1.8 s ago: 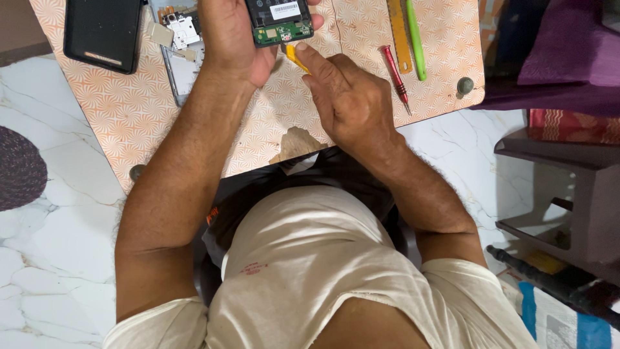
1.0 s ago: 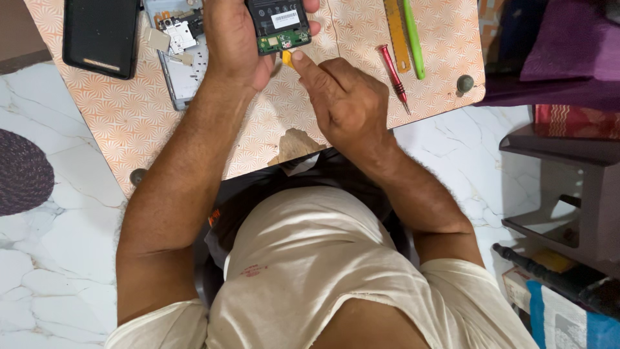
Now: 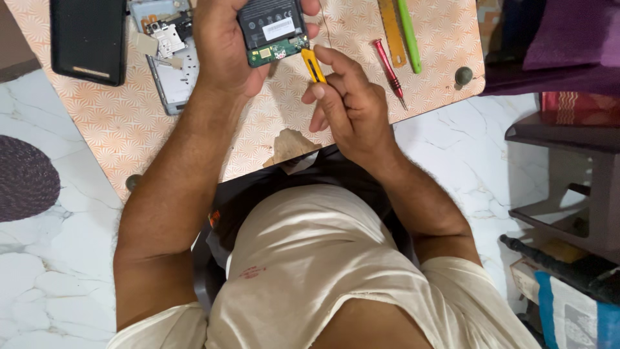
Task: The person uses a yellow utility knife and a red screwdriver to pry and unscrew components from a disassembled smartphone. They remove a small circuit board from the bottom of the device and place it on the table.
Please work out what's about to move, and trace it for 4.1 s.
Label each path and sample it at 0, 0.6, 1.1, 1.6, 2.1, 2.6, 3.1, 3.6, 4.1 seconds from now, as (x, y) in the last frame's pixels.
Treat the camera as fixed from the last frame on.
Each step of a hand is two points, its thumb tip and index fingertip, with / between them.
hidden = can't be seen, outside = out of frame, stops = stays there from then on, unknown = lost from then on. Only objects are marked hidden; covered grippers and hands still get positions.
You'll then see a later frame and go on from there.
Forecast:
yellow utility knife: (314, 68) (311, 68) (319, 87) (336, 62) (314, 82) (321, 87) (318, 88) (308, 88) (308, 91)
right hand: (318, 90)/(318, 51) (318, 85)/(313, 54) (321, 79)/(311, 55) (336, 66)/(333, 44) (319, 86)/(299, 74) (329, 89)/(314, 100) (323, 87)/(303, 82) (313, 81)/(300, 101) (312, 81)/(298, 101)

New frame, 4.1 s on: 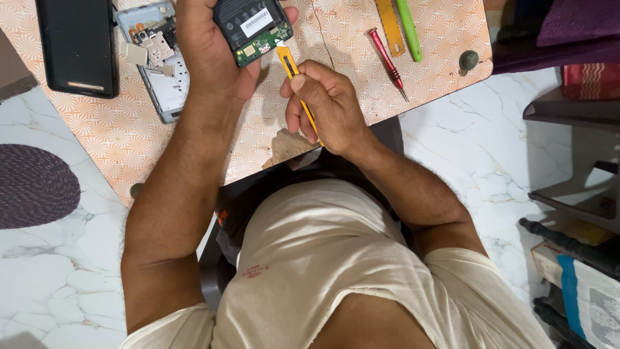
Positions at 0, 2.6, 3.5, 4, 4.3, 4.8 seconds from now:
disassembled black smartphone: (252, 26) hidden (240, 13) (239, 10) stops
yellow utility knife: (297, 85) (318, 49) stops
small green circuit board: (263, 46) (291, 71) (300, 10) (290, 22) (288, 20) (283, 16)
right hand: (299, 75)/(287, 96) (309, 61)/(304, 34) (318, 35)/(326, 22) (301, 39)/(309, 18) (299, 38)/(320, 1) (298, 39)/(305, 26)

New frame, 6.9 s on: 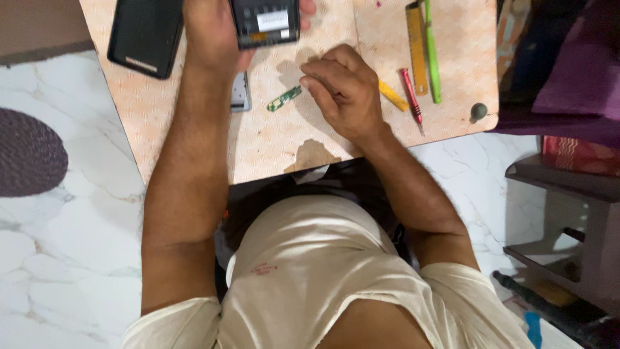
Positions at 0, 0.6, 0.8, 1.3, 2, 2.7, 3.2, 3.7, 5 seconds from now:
disassembled black smartphone: (265, 17) (349, 36) (346, 47) (348, 52) (349, 54) (350, 57) (348, 59) (343, 59) (349, 52)
left hand: outside (353, 59)/(374, 36) (346, 64)/(376, 43) (339, 61)/(371, 51) (339, 63)/(369, 50) (339, 69)/(369, 57) (337, 67)/(369, 53) (337, 66)/(365, 54) (341, 69)/(377, 26)
right hand: (302, 81)/(307, 66) (383, 40)/(383, 31) (378, 52)/(380, 45) (380, 56)/(381, 52) (381, 58)/(384, 54) (380, 63)/(384, 54) (379, 65)/(381, 57) (373, 64)/(388, 41) (358, 55)/(386, 38)

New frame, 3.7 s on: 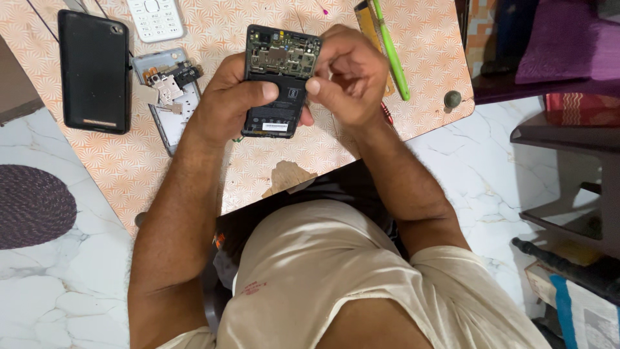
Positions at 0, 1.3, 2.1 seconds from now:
disassembled black smartphone: (279, 81) (281, 75) (278, 67)
left hand: (272, 91)/(301, 70) (281, 90)/(300, 44) (278, 91)/(299, 64)
right hand: (311, 79)/(320, 53) (294, 73)/(310, 55) (285, 74)/(306, 42)

